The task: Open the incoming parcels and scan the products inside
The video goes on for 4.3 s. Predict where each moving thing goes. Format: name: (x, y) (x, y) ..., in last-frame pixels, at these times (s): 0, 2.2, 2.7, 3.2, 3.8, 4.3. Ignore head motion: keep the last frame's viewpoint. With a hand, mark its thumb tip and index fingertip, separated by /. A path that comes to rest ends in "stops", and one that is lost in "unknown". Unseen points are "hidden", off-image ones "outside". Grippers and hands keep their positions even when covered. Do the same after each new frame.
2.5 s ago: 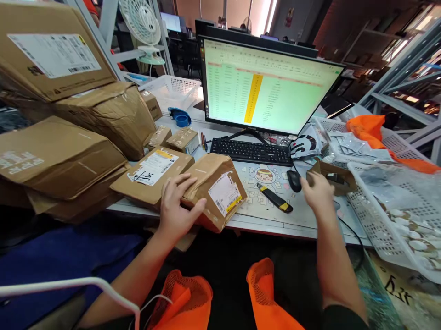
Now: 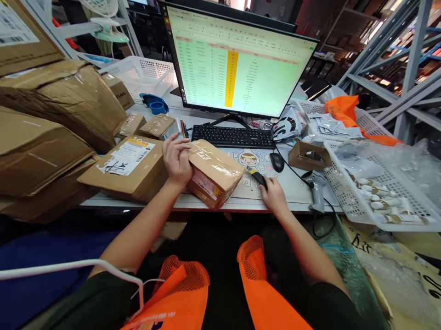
small taped cardboard parcel: (213, 173) hidden hidden (238, 174) stops
black and yellow utility knife: (259, 178) (274, 178) (284, 181) (274, 188) (260, 213) (290, 205)
right hand: (262, 186)/(263, 177) (271, 186)/(275, 178) (268, 182)/(269, 176) (265, 197)/(269, 179) (260, 224)/(260, 208) (295, 217)/(293, 204)

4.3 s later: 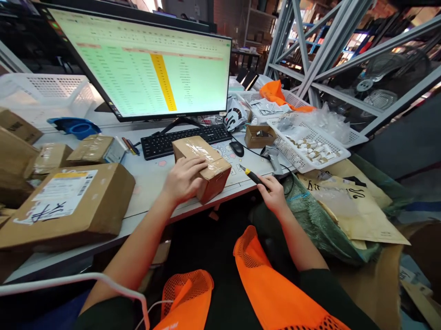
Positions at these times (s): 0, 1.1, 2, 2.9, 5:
small taped cardboard parcel: (203, 165) (201, 169) (183, 169) (180, 175) hidden
black and yellow utility knife: (254, 177) (268, 157) (246, 168) stops
left hand: (203, 176)/(207, 164) (208, 175)/(199, 170) (205, 189)/(197, 170) (165, 179)/(159, 175) unknown
right hand: (260, 184)/(256, 175) (262, 161)/(266, 162) (212, 169)/(205, 171) (207, 161)/(206, 150) unknown

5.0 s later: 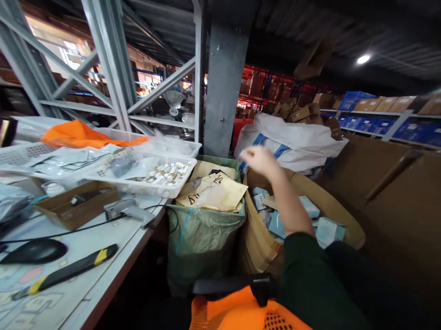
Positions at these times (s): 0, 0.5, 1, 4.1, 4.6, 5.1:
grey barcode scanner: (131, 212) (131, 212) (136, 214) hidden hidden outside

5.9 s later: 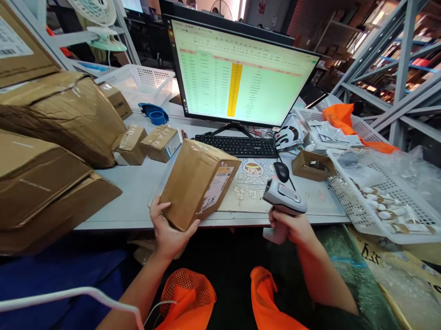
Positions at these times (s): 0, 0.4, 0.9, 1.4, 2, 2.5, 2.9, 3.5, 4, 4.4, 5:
grey barcode scanner: (284, 205) (292, 204) (308, 203) (317, 195) stops
black and yellow utility knife: (282, 194) (282, 194) (282, 194) (282, 194) (265, 207) (243, 222) (225, 214) (258, 215) (233, 217) (276, 194) (244, 202)
cardboard parcel with scribbled label: (200, 183) (189, 177) (177, 180) (171, 192) (170, 195) (170, 201) (167, 204) (179, 188) (200, 187) (199, 189) (231, 197)
left hand: (197, 218)/(170, 206) (187, 213)/(157, 202) (172, 215)/(141, 201) (137, 197)/(141, 188) (191, 224)/(184, 212) (182, 228)/(179, 209) (179, 230)/(180, 214) (133, 190)/(142, 181) (209, 224)/(200, 196) (189, 208)/(188, 182) (218, 214)/(214, 199)
right hand: (270, 212)/(272, 219) (279, 207)/(279, 208) (298, 199)/(300, 202) (283, 171)/(282, 170) (262, 170)/(265, 165) (249, 228)/(244, 212) (233, 219)/(227, 205) (261, 222)/(256, 208) (240, 228)/(234, 213) (276, 202)/(274, 188) (251, 212)/(246, 199)

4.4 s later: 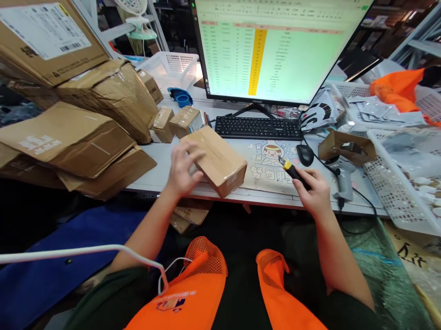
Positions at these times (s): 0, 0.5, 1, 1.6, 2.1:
black and yellow utility knife: (294, 172) (257, 174) (315, 182) (307, 182) hidden
cardboard parcel with scribbled label: (215, 159) (244, 169) (246, 170) (244, 171) (242, 165)
left hand: (206, 174)/(206, 154) (232, 184)/(229, 170) (238, 171)/(233, 163) (255, 152)/(266, 145) (247, 146)/(247, 145)
right hand: (292, 179)/(291, 166) (263, 183)/(259, 172) (313, 183)/(313, 182) (268, 172)/(275, 153) (286, 186)/(268, 182)

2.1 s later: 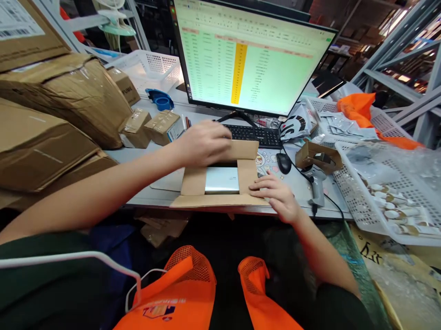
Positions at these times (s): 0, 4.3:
grey barcode scanner: (318, 187) (319, 203)
white Sbeauty product box: (222, 180) (169, 170)
left hand: (226, 156)/(227, 155) (149, 176)/(152, 167)
right hand: (263, 198)/(246, 194) (305, 196)/(311, 194)

